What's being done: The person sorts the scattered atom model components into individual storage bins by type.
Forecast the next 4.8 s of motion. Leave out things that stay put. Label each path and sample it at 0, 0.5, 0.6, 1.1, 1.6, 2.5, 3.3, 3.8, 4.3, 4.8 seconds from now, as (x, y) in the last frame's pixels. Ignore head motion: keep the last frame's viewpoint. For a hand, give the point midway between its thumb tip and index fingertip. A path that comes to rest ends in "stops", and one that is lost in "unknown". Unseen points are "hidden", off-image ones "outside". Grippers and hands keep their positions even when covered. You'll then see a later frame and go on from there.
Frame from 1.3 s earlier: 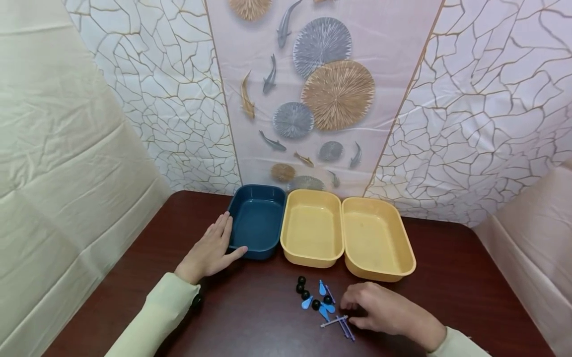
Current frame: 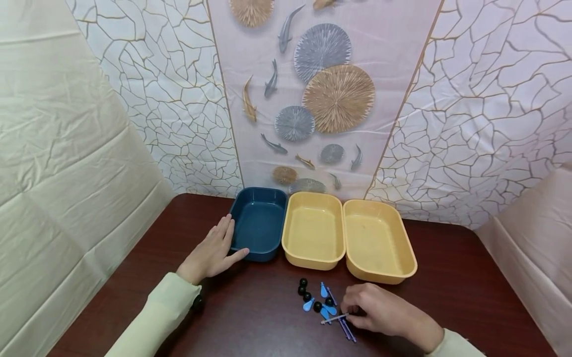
gray bond stick: (334, 318) (332, 309) (331, 304) (321, 274) (301, 246) (264, 220) (245, 228) (247, 235) (247, 247) (247, 247)
right hand: (352, 316) (348, 306) (347, 301) (339, 274) (317, 247) (279, 219) (258, 226) (258, 225) (273, 213) (303, 214)

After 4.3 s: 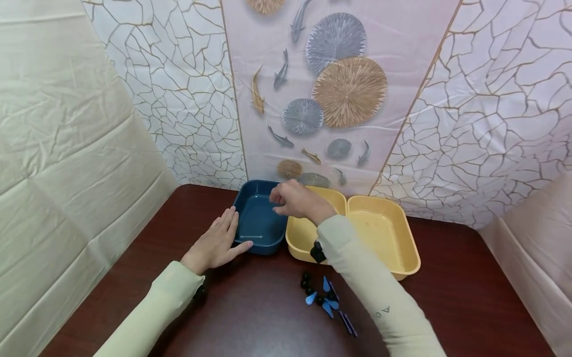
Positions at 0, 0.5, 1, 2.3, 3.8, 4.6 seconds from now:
right hand: (278, 207) (310, 209) (346, 242) (345, 297) (345, 290) (348, 284)

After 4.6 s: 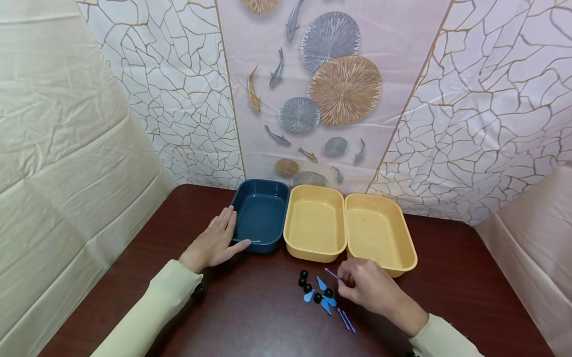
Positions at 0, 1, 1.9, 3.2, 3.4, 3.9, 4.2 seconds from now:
purple bond stick: (333, 275) (318, 237) (282, 218) (250, 223) (249, 229) (248, 237) (248, 237)
right hand: (346, 281) (331, 242) (295, 222) (262, 224) (261, 227) (279, 216) (292, 216)

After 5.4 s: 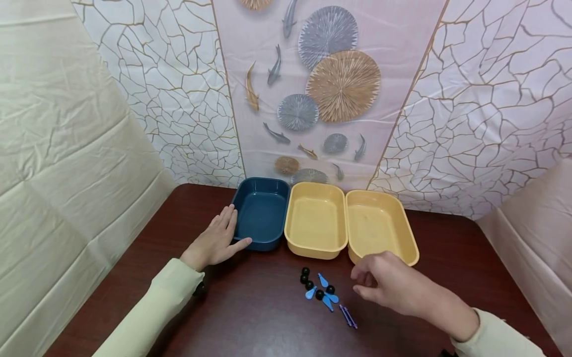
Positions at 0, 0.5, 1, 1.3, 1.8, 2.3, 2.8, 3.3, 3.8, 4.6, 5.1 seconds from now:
purple bond stick: (350, 317) (350, 317) (350, 318) (346, 317) (344, 312) (340, 295) (332, 273) (312, 242) (291, 223) (260, 219) (251, 226)
right hand: (356, 284) (359, 308) (359, 323) (358, 325) (357, 315) (357, 294) (345, 271) (324, 243) (303, 223) (272, 218) (264, 223)

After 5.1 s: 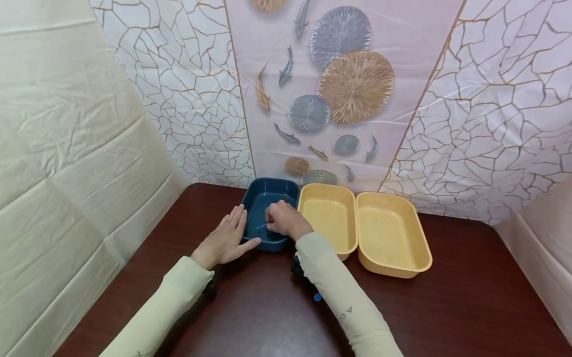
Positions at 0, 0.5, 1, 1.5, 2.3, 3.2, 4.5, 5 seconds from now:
purple bond stick: (354, 318) (354, 318) (354, 318) (354, 318) (354, 318) (350, 311) (346, 258) (326, 240)
right hand: (273, 224) (290, 217) (327, 237) (358, 276) (364, 321) (363, 319) (359, 264) (339, 244)

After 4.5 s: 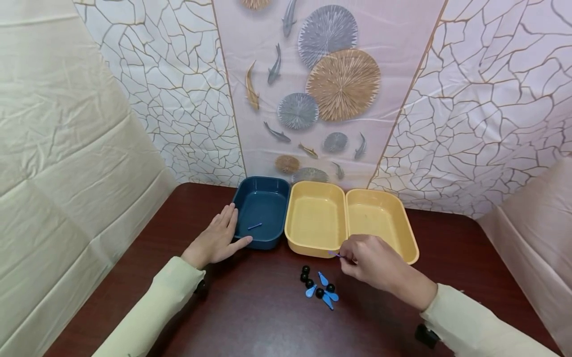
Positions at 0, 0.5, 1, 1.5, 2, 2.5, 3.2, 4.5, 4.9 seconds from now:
purple bond stick: (336, 254) (316, 237) (288, 223) (268, 216) (258, 213) (256, 221) (263, 207) stops
right hand: (349, 259) (329, 241) (301, 227) (284, 219) (273, 216) (269, 217) (288, 219) (340, 278) (336, 284)

